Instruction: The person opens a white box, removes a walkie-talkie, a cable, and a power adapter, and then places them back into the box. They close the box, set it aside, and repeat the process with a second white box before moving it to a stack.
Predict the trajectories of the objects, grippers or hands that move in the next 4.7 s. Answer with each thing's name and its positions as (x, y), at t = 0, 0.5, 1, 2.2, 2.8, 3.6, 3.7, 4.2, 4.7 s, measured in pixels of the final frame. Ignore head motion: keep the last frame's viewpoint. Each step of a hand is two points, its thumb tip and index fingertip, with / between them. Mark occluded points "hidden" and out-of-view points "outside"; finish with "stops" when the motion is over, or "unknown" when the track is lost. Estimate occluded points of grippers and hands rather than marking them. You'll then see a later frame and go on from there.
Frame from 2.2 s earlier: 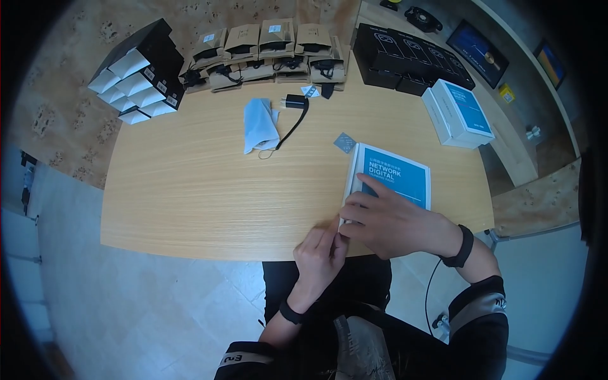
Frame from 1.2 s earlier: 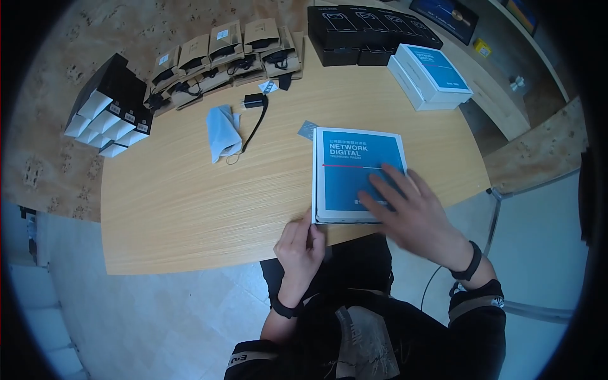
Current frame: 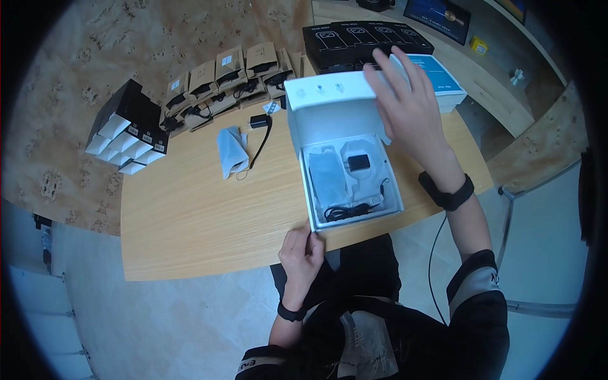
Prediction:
white box with blue lid label: (350, 179) (352, 185) (353, 184) (352, 199) (350, 192) (333, 218) (309, 234) (163, 230) (141, 211)
left hand: (313, 234)/(312, 220) (310, 239)/(309, 233) (318, 245)/(312, 227) (308, 240)/(297, 206) (314, 237)/(310, 216) (311, 271)/(309, 257) (284, 283)/(282, 271) (192, 256)/(177, 236) (150, 227)/(137, 215)
right hand: (380, 97)/(371, 66) (380, 116)/(381, 83) (391, 138)/(385, 133) (395, 237)/(402, 201) (377, 232)/(397, 201) (379, 246)/(382, 228) (355, 269)/(357, 245) (310, 237)/(304, 224) (450, 85)/(450, 97)

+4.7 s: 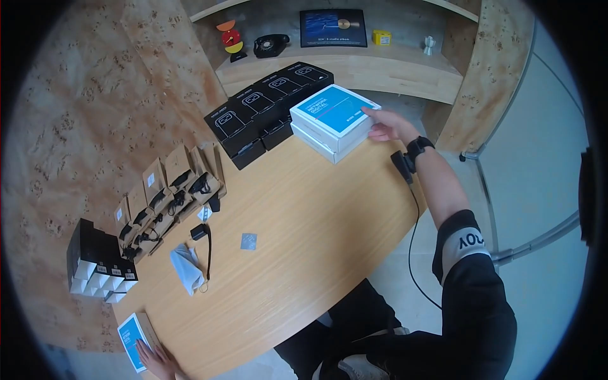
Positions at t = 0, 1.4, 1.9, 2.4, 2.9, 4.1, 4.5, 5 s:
white box with blue lid label: (335, 112) (125, 358) (119, 332) (114, 336) (116, 333) stops
white box with blue lid label: (329, 145) (329, 145) (329, 145) (329, 145) (329, 145) (334, 259) (334, 255) (332, 265)
left hand: (153, 346)/(137, 339) outside (115, 355)/(119, 358) (128, 314)/(106, 305) (136, 326)/(108, 308) (347, 322)/(311, 294) (338, 311)/(315, 294) (334, 312)/(314, 294)
right hand: (360, 108)/(367, 118) (198, 377)/(177, 361) (264, 358)/(239, 347) (259, 356)/(237, 345) (274, 336)/(258, 323) (339, 297)/(353, 290) (321, 301)/(332, 302) (271, 245)/(291, 233)

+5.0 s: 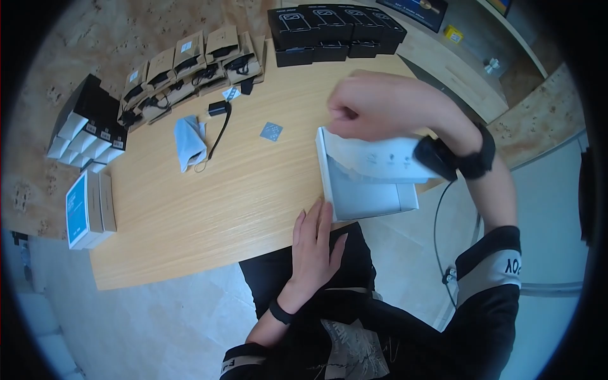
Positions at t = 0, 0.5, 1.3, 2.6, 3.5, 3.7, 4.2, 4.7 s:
white box with blue lid label: (368, 176) (376, 163) (377, 157) (361, 166) stops
white protective sleeve: (190, 142) (190, 142) (190, 142) (190, 140) (169, 108) (160, 117) (117, 186) (144, 222)
left hand: (339, 235)/(330, 205) (344, 211)/(345, 178) (348, 215)/(353, 204) (206, 156)/(177, 159) (133, 110)/(130, 117) (142, 136)/(143, 138) (101, 211)/(106, 216) (139, 234)/(138, 237)
right hand: (331, 116)/(359, 113) (334, 145)/(335, 117) (398, 65)/(407, 29) (415, 156)/(418, 144) (414, 156)/(417, 147) (427, 155)/(428, 146) (206, 247)/(179, 217) (185, 166)/(182, 147)

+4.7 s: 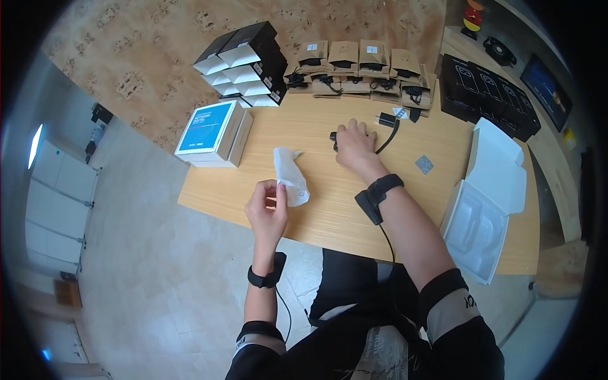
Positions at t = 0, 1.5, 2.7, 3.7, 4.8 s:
white protective sleeve: (291, 177) (376, 210) (366, 192) (357, 198) (371, 219)
black walkie-talkie: (348, 142) (392, 232) (380, 236) (392, 236) (383, 254)
left hand: (282, 184)/(279, 186) (375, 223)/(377, 221) (356, 219)/(364, 201) (375, 223)/(377, 202) (346, 260)/(396, 225)
right hand: (342, 151)/(344, 134) (379, 241)/(404, 199) (365, 246)/(388, 214) (395, 240)/(389, 201) (370, 280)/(377, 235)

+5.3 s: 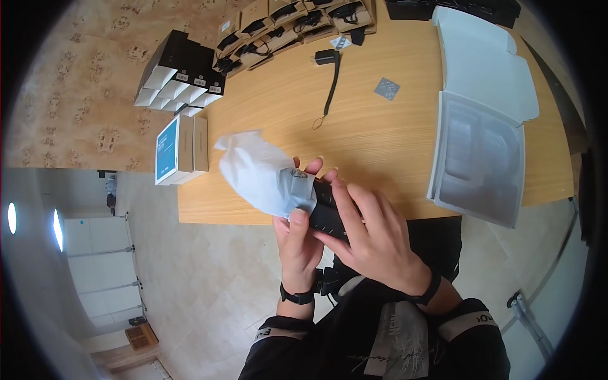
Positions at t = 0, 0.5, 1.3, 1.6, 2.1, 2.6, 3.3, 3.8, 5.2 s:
white protective sleeve: (265, 177) (273, 189) (297, 134) (303, 130) (311, 128) (310, 126) (307, 137) (289, 168) (290, 190)
black walkie-talkie: (324, 207) (325, 206) (330, 179) (333, 182) (343, 180) (344, 180) (342, 178) (319, 197) (302, 201)
left hand: (301, 213)/(295, 160) (321, 230)/(320, 188) (313, 202)/(311, 192) (312, 194)/(310, 188) (322, 198)/(318, 189) (320, 193)/(315, 187) (329, 206)/(322, 202) (287, 210)/(306, 157) (272, 198)/(305, 169)
right hand: (326, 234)/(337, 180) (329, 225)/(346, 177) (342, 207)/(340, 169) (349, 206)/(338, 177) (361, 197)/(340, 181) (363, 197)/(344, 182) (376, 185)/(345, 192) (323, 236)/(347, 175) (334, 228)/(333, 220)

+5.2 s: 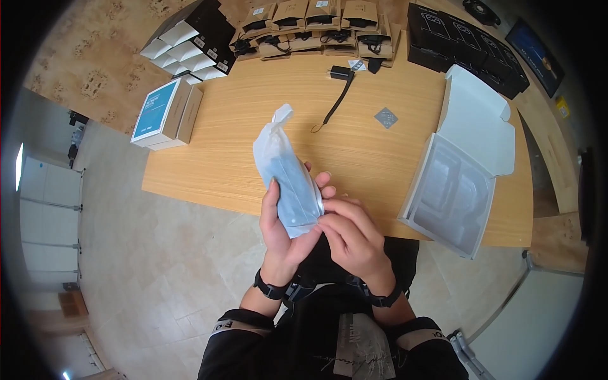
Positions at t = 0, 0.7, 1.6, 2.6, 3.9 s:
white protective sleeve: (288, 179) (285, 183) (343, 217) (429, 207) (453, 194)
black walkie-talkie: (295, 193) (288, 189) (342, 219) (430, 205) (452, 188)
left hand: (266, 182)/(306, 163) (267, 197)/(308, 165) (341, 270)/(351, 215) (398, 253)/(402, 216) (407, 233)/(419, 224)
right hand: (319, 225)/(324, 215) (319, 236)/(321, 234) (362, 204)/(356, 163) (419, 219)/(462, 174) (451, 195)/(447, 171)

